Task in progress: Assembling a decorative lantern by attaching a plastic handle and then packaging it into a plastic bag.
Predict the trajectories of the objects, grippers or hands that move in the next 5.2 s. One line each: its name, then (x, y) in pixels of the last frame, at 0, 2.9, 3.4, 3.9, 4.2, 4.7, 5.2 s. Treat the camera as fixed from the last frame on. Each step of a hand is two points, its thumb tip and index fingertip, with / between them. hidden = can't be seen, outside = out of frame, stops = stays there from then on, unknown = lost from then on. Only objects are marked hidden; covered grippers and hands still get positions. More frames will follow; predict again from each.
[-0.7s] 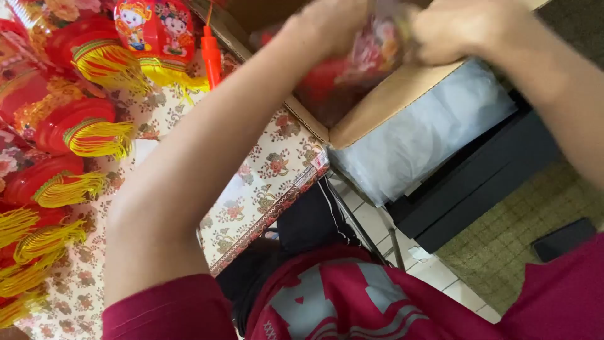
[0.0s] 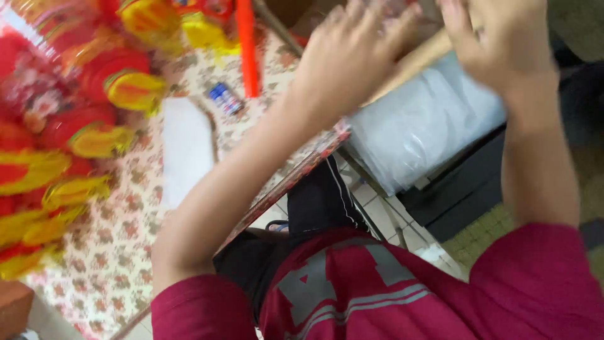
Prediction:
red cylindrical lantern with yellow tassel: hidden hidden (173, 198) (90, 242) stops
orange plastic handle tube: hidden (44, 284) (86, 303) (124, 274) (132, 262) (124, 271) (134, 262)
small orange handle screw cap: hidden (41, 270) (95, 286) (134, 261) (134, 260) (135, 257) (146, 247)
orange dome cover on wire: hidden (63, 237) (128, 270) (138, 237) stops
left hand: (396, 69)/(411, 16) (56, 290)/(45, 275) (104, 295)/(84, 293) (137, 270)/(115, 264) (146, 258)/(121, 253) (151, 259)/(128, 253) (153, 254)/(126, 256)

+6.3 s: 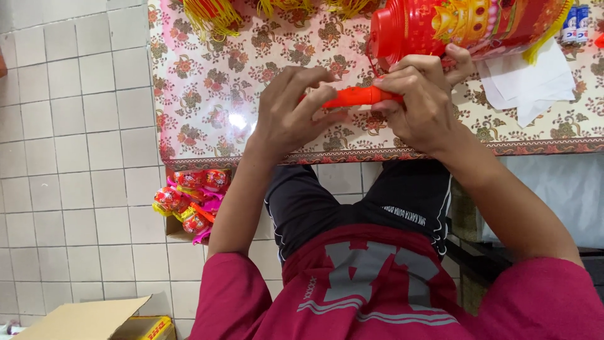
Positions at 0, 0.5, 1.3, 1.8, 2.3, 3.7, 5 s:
orange plastic handle tube: (340, 97) (340, 103) (335, 93) (339, 98) (338, 98) (321, 73) (351, 87)
small orange handle screw cap: (383, 93) (382, 100) (386, 93) (389, 90) (386, 94) (371, 88) (365, 139)
left hand: (355, 116)/(332, 93) (334, 111)/(328, 95) (318, 93)/(318, 83) (346, 116)/(322, 91) (335, 109)/(317, 97) (315, 87)/(323, 72) (350, 99)/(355, 81)
right hand: (373, 101)/(380, 85) (369, 103)/(380, 94) (380, 97)/(388, 88) (385, 96)/(390, 86) (378, 100)/(386, 91) (366, 92)/(376, 85) unknown

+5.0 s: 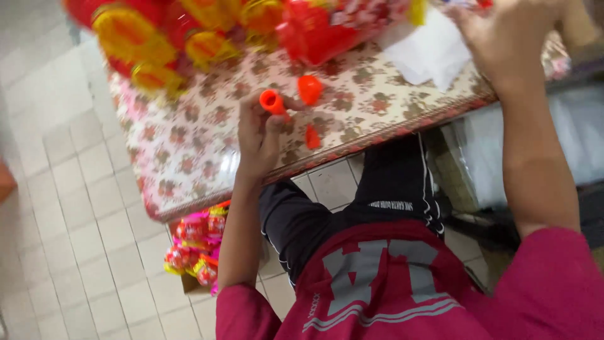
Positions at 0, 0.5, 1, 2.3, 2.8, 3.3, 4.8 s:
orange plastic handle tube: (275, 104) (332, 84) (309, 92) (308, 118) (304, 124) (310, 118) (259, 134)
small orange handle screw cap: (312, 138) (312, 138) (312, 138) (312, 138) (312, 138) (312, 138) (302, 124)
blue and white battery: (455, 1) (455, 1) (455, 1) (455, 1) hidden hidden (295, 110)
left hand: (276, 113)/(278, 98) (335, 95)/(335, 75) (310, 101)/(309, 81) (310, 125)/(308, 106) (306, 134)/(302, 109) (307, 124)/(306, 108) (263, 139)/(258, 120)

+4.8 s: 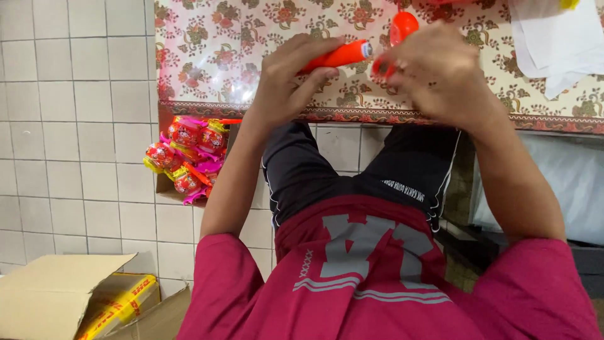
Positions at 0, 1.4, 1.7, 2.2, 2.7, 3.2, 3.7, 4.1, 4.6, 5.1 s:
orange plastic handle tube: (332, 58) (348, 63) (344, 61) (357, 56) (354, 49) (351, 46) (355, 50) (353, 51) (358, 57) (358, 53)
small orange handle screw cap: (382, 69) (388, 65) (386, 60) (398, 55) (405, 50) (405, 48) (410, 48) (407, 46) (406, 53) (402, 48)
left hand: (333, 67)/(340, 40) (356, 55)/(363, 51) (373, 88)/(340, 48) (367, 65)/(354, 47) (317, 23)/(334, 33) (334, 44)/(337, 34) (348, 66)/(336, 13) (344, 55)/(346, 43) (356, 68)/(337, 53) (364, 60)/(357, 44)
right hand: (382, 74)/(382, 70) (382, 69)/(389, 63) (382, 63)/(386, 57) (392, 58)/(395, 46) (400, 52)/(406, 42) (406, 52)/(407, 36) (411, 52)/(411, 37) (408, 45)/(410, 35) (408, 52)/(407, 44) (401, 48)/(403, 44)

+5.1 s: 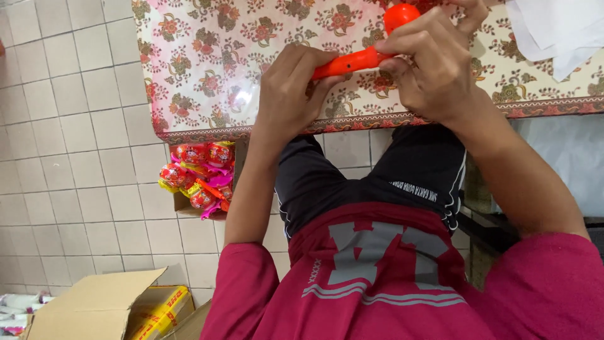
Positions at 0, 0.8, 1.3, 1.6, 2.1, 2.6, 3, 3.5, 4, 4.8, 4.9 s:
red cylindrical lantern with yellow tassel: hidden hidden hidden hidden (419, 44) (426, 39) (425, 38) outside outside outside outside
orange plastic handle tube: (337, 66) (324, 55) (274, 37) (272, 46) (278, 51) (279, 47) (279, 53) (281, 59) (315, 24) (336, 26) (334, 29)
small orange handle screw cap: (381, 56) (342, 33) (268, 0) (268, 11) (275, 13) (281, 10) (281, 16) (310, 46) (349, 22) (367, 23) (364, 26)
orange dome cover on wire: (401, 18) (386, 27) hidden hidden hidden hidden hidden (354, 24) (379, 9) hidden hidden
left hand: (343, 74)/(334, 56) (321, 77)/(326, 33) (274, 58)/(291, 24) (268, 55)/(293, 43) (272, 52)/(298, 36) (274, 56)/(299, 45) (275, 55)/(301, 46) (288, 64)/(292, 49) (337, 26)/(323, 3) (358, 40)/(347, 18) (351, 36)/(347, 30)

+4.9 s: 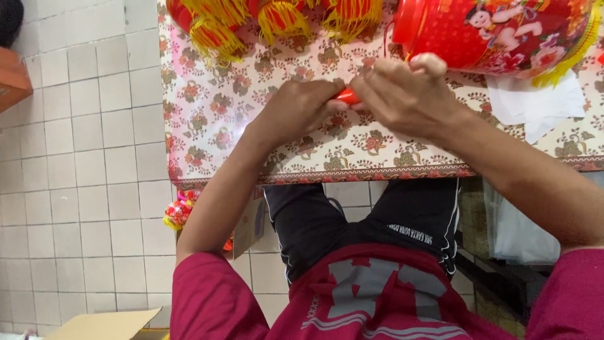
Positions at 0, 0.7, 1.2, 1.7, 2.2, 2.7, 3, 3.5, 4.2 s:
orange plastic handle tube: (332, 97) (326, 85) (331, 87) (328, 94) (331, 97) (330, 92) (328, 102) (328, 102) (318, 122)
small orange handle screw cap: (358, 94) (359, 83) (368, 84) (364, 90) (365, 92) (360, 92) (359, 99) (358, 101) (358, 109)
left hand: (346, 106)/(343, 97) (336, 95)/(329, 79) (344, 94)/(327, 79) (346, 111)/(334, 85) (342, 107)/(342, 79) (342, 96)/(342, 82) (348, 121)/(349, 86) (346, 106)/(350, 104) (337, 97)/(350, 112)
right hand: (355, 90)/(366, 81) (368, 68)/(362, 69) (354, 94)/(364, 69) (350, 98)/(364, 77) (350, 94)/(359, 80) (356, 86)/(360, 80) (356, 98)/(353, 87) (349, 98)/(353, 90) (352, 107)/(353, 100)

